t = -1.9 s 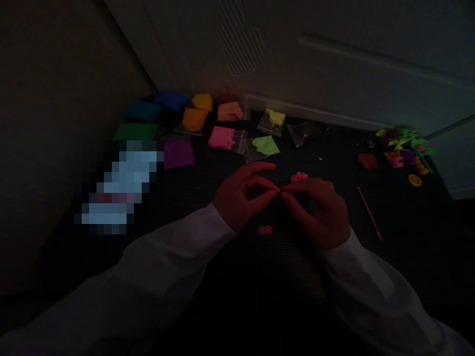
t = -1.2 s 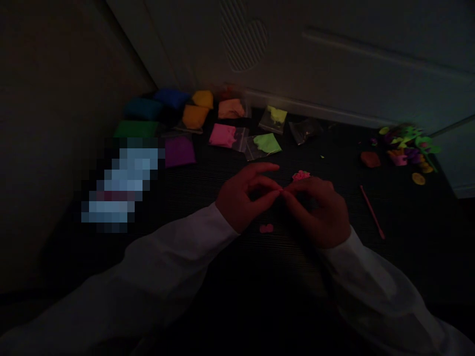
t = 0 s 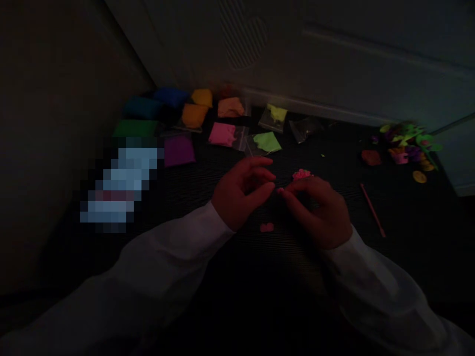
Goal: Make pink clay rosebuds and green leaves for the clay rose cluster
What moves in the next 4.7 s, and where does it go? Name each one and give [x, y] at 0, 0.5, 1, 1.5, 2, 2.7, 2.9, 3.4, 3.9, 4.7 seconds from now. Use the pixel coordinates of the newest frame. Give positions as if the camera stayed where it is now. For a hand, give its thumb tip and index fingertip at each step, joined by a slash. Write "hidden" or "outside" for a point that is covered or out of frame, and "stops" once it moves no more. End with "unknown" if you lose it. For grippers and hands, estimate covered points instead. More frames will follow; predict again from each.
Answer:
small pink clay petal: [281, 191] [280, 231] [280, 231] [279, 244] [277, 244] [289, 234] stops
left hand: [274, 186]/[271, 163] [252, 250]/[261, 240] [257, 248]/[264, 241] [271, 247]/[274, 243] [270, 245]/[274, 245] [269, 245]/[272, 242] [269, 246]/[275, 241] stops
right hand: [287, 197]/[286, 197] [285, 232]/[283, 231] [283, 233]/[282, 231] [285, 249]/[281, 246] [279, 248]/[277, 243] [305, 245]/[299, 224] [301, 258]/[291, 233] [296, 260]/[288, 235] stops

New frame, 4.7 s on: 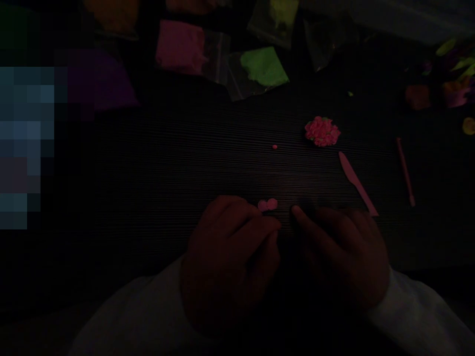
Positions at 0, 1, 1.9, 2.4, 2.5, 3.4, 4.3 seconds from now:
small pink clay petal: [295, 209] hidden [328, 257] [320, 251] [318, 249] [322, 252] [324, 258]
left hand: [271, 234]/[280, 229] [270, 232]/[281, 219] [318, 263]/[307, 234] [312, 266]/[316, 258] [312, 264]/[318, 256] [309, 257]/[320, 255] [311, 265]/[318, 265]
right hand: [303, 240]/[295, 211] [320, 239]/[312, 207] [365, 327]/[336, 276] [330, 296]/[335, 260] [322, 293]/[329, 259] [343, 282]/[343, 258] [337, 269]/[332, 267]

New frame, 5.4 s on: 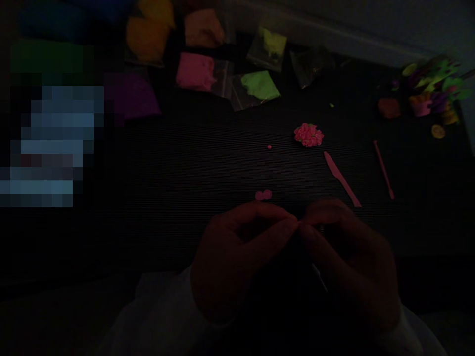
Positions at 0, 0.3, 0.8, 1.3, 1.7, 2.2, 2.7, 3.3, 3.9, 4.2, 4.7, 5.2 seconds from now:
small pink clay petal: [299, 223] [290, 207] [275, 196] stops
left hand: [292, 223]/[296, 224] [256, 213]/[263, 200] [264, 218]/[268, 205] [263, 217]/[266, 201] [266, 213]/[268, 199] [265, 215]/[269, 199] [267, 216]/[272, 195] [267, 218]/[270, 198] [267, 219]/[273, 194] [267, 221]/[273, 196] [267, 220]/[274, 195] [260, 215]/[267, 198]
right hand: [302, 235]/[302, 235] [298, 213]/[298, 211] [282, 197]/[281, 195] [281, 195]/[279, 195] [281, 196]/[280, 197] [280, 193]/[281, 196] [281, 195]/[281, 196] [290, 207]/[276, 192] [294, 205]/[282, 189] [293, 208]/[279, 193] [293, 209]/[279, 195] [289, 206]/[276, 190]

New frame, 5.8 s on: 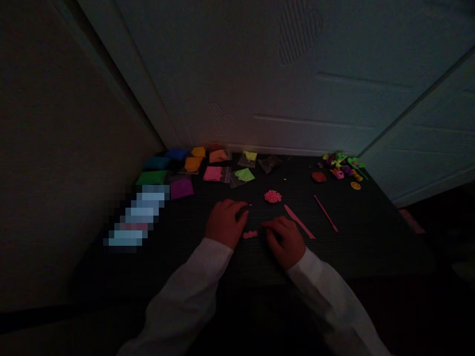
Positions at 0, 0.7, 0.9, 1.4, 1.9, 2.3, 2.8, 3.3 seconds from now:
tiny pink clay ball: [251, 205] [267, 221] [267, 225] [268, 229] [268, 227] [266, 236] [274, 240] [273, 242]
left hand: [247, 214]/[247, 206] [267, 222]/[265, 223] [268, 226]/[266, 228] [254, 204]/[256, 210] [253, 203]/[254, 210] [252, 203]/[254, 210] [244, 223]/[245, 226] [247, 230]/[250, 229]
right hand: [270, 232]/[262, 226] [270, 230]/[266, 220] [270, 232]/[266, 224] [272, 231]/[271, 231] [272, 229]/[272, 229] [270, 237]/[269, 237] [279, 252]/[276, 235] [282, 258]/[273, 243]

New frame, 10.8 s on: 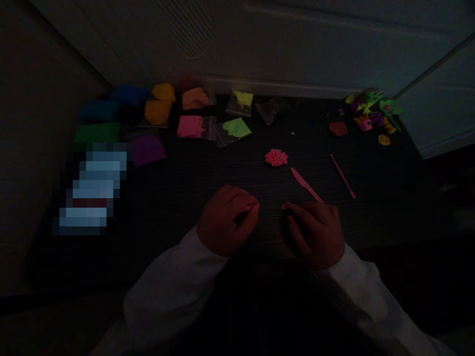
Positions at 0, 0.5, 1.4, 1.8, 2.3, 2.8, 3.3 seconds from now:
left hand: [256, 210]/[259, 207] [258, 212]/[260, 208] [256, 211]/[260, 208] [274, 224]/[279, 213] [282, 222]/[286, 209] [282, 223]/[287, 208] [283, 224]/[289, 206]

